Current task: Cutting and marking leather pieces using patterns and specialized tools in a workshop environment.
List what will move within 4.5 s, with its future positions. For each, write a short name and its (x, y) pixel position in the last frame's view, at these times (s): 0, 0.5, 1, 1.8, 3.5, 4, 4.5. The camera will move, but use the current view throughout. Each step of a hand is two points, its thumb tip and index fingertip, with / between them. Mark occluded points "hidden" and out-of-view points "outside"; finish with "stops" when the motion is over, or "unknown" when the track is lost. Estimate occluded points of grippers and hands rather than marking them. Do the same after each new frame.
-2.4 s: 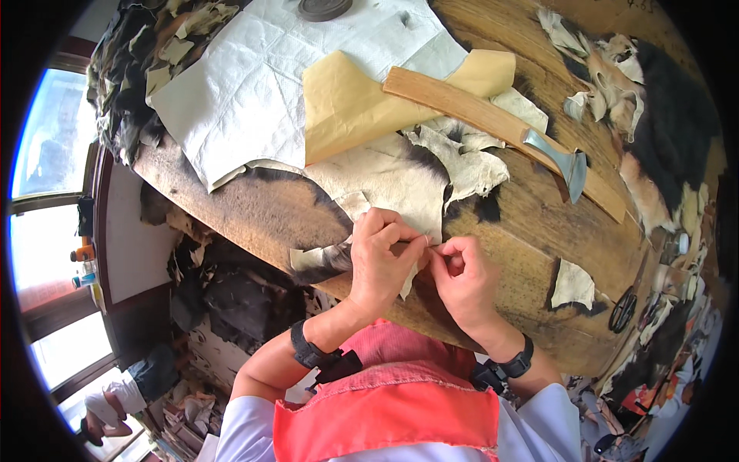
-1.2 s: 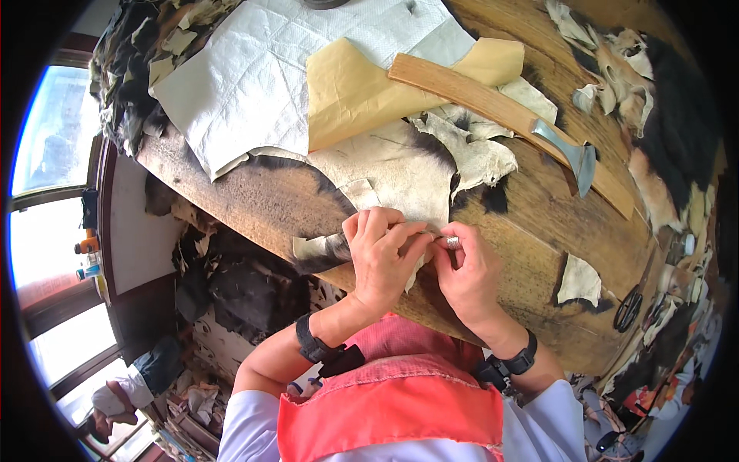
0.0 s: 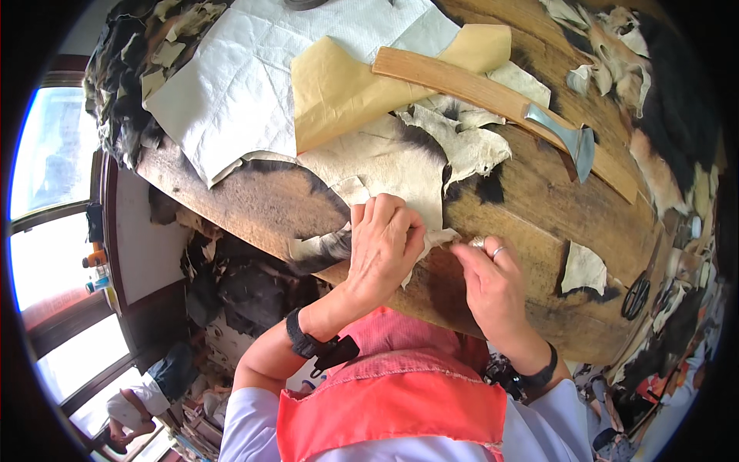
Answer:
sewing needle with white thread: (454, 244) (446, 232) (449, 235) (501, 325) (537, 388) (554, 374) (570, 359)
left hand: (417, 232)/(417, 223) (419, 233)/(431, 232) (437, 279)/(435, 202) (481, 343)/(481, 338) (536, 400)/(537, 394) (581, 370)/(584, 369) (594, 382)/(601, 376)
right hand: (466, 258)/(462, 252) (451, 229)/(448, 234) (454, 240)/(464, 233) (496, 331)/(501, 327) (586, 353)/(586, 350) outside outside

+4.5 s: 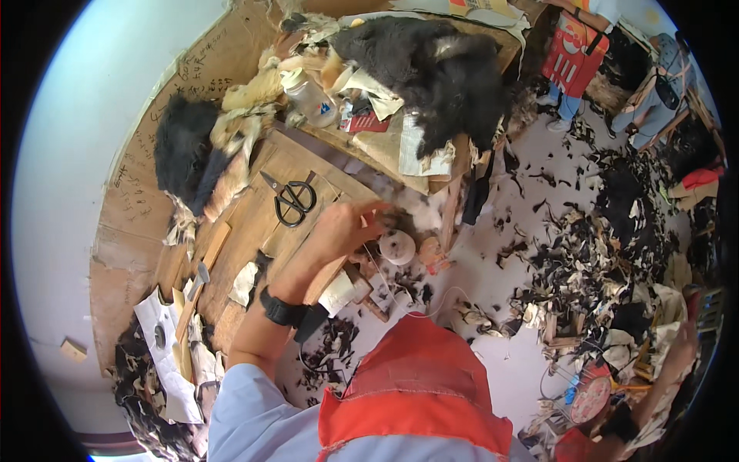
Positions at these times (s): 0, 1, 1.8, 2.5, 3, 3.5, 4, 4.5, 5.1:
sewing needle with white thread: (379, 266) hidden hidden (226, 461) outside (235, 451) (245, 442) (249, 436) (251, 439)
left hand: (390, 235)/(399, 218) (271, 141)/(274, 144) (322, 314)/(305, 268) outside/(231, 461) outside (238, 456)/(247, 452) (238, 446)/(233, 441) (246, 442)/(250, 442) (244, 439)/(253, 441)
right hand: (684, 335)/(688, 328) (639, 332)/(640, 329) (527, 236)/(527, 232) (226, 459)/(223, 458) outside (234, 451)/(230, 451) (252, 441)/(246, 434) (255, 438)/(246, 424) (257, 441)/(247, 428)

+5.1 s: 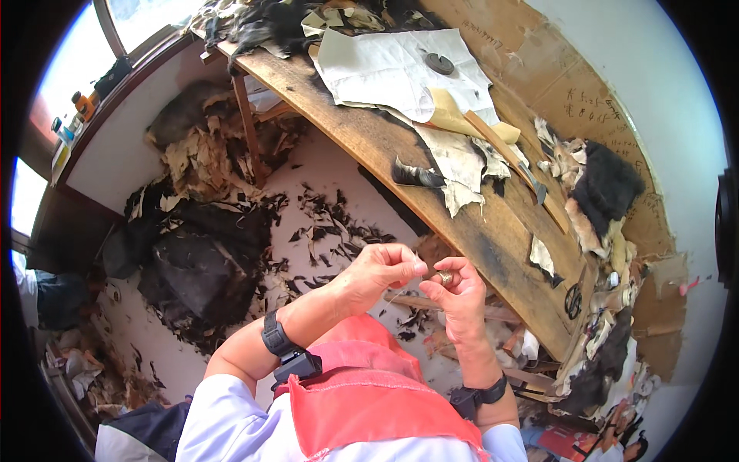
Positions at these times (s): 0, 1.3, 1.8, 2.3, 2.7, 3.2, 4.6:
white vest-shaped paper pattern: (408, 79) (408, 79) (408, 79) (408, 79) (408, 79) (408, 79) (424, 108)
sewing needle with white thread: (418, 268) (213, 169) (205, 145) (442, 376) hidden hidden hidden
left hand: (420, 259)/(416, 271) (206, 158)/(200, 168) (199, 133)/(195, 142) (248, 139)/(245, 148) (262, 203)/(249, 214) (381, 118)/(372, 105) (431, 186)/(450, 174)

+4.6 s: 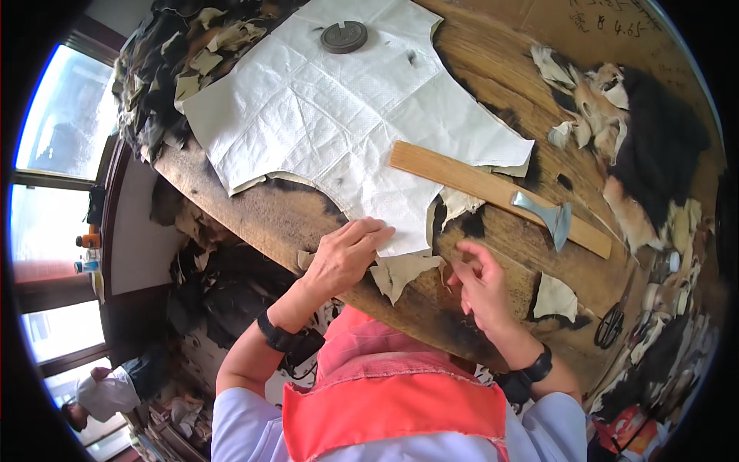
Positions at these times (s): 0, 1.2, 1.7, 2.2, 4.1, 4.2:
metal half-moon leather knife: (547, 217) (531, 206) (558, 194) (411, 264) (476, 275) (469, 279)
narrow curled black fur strip: (307, 261) (307, 261) (359, 258) (331, 262) (281, 179) (281, 177)
left hand: (371, 253)/(390, 231) (409, 311)/(429, 255) (367, 266)/(362, 243) (366, 276)/(368, 262) (419, 295)/(434, 252) (427, 298)/(444, 242)
right hand: (451, 265)/(450, 258) (535, 223)/(543, 204) (563, 157)/(546, 172) (406, 258)/(393, 257) (465, 277)/(478, 260) (459, 280)/(472, 263)

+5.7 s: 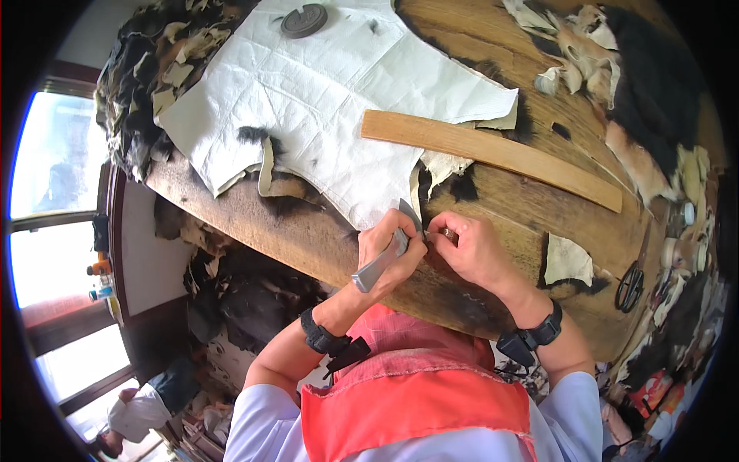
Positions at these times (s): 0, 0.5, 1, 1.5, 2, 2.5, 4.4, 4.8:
metal half-moon leather knife: (386, 256) (353, 209) (376, 232) (366, 237) (386, 231) (393, 227) (364, 195) (503, 226)
small black fur scrap with cream backing: (568, 261) (568, 261) (568, 261) (568, 261) (568, 261) (568, 261) (511, 247) (482, 227)
left hand: (419, 234)/(408, 229) (384, 212)/(375, 205) (393, 255)/(397, 243) (383, 260)/(388, 252) (406, 248)/(407, 239) (422, 247)/(422, 233) (400, 199)/(400, 193) (484, 279)/(505, 252)
right hand: (435, 237)/(433, 230) (458, 273)/(457, 269) (401, 269)/(401, 273) (398, 266)/(396, 267) (393, 270)/(390, 273) (402, 277)/(400, 277) (566, 246)/(577, 231) (477, 243)/(500, 194)

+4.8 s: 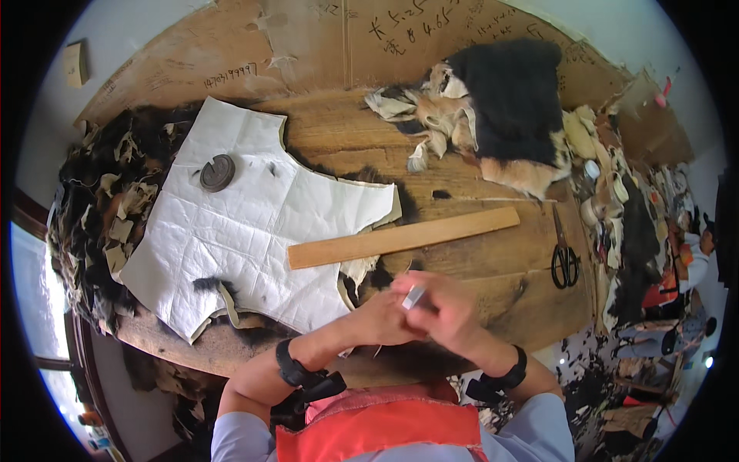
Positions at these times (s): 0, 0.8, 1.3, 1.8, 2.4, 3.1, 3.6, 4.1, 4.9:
metal half-moon leather knife: (413, 295) (537, 231) (482, 206) (488, 216) (495, 228) stops
long wooden ruler: (406, 237) (515, 179) (520, 197) stops
small black fur scrap with cream backing: (408, 299) (344, 289) (319, 289) (248, 287) (194, 296) (156, 265) (154, 279) (173, 283) (213, 290)
ragged cream-backed fur scrap: (360, 271) (360, 271) (360, 271) (360, 271) (373, 262) (365, 276) (302, 296) (555, 363) hidden
narrow curled black fur strip: (227, 301) (227, 301) (227, 301) (227, 301) (227, 301) (227, 301) (227, 301) (227, 301) (253, 307)
left hand: (426, 334)/(432, 308) (330, 295)/(330, 291) (295, 295)/(293, 292) (224, 303)/(224, 301) (169, 306)/(168, 303) (138, 269)/(139, 269) (139, 278)/(139, 279) (171, 270)/(166, 262) (223, 296)/(223, 287)
right hand: (402, 313)/(403, 274) (520, 238)/(537, 223) (454, 229)/(451, 215) (441, 204)/(439, 195) (382, 253)/(376, 241) (375, 291)/(369, 282) (341, 303)/(341, 281) (552, 389)/(557, 383) (276, 334)/(270, 304)

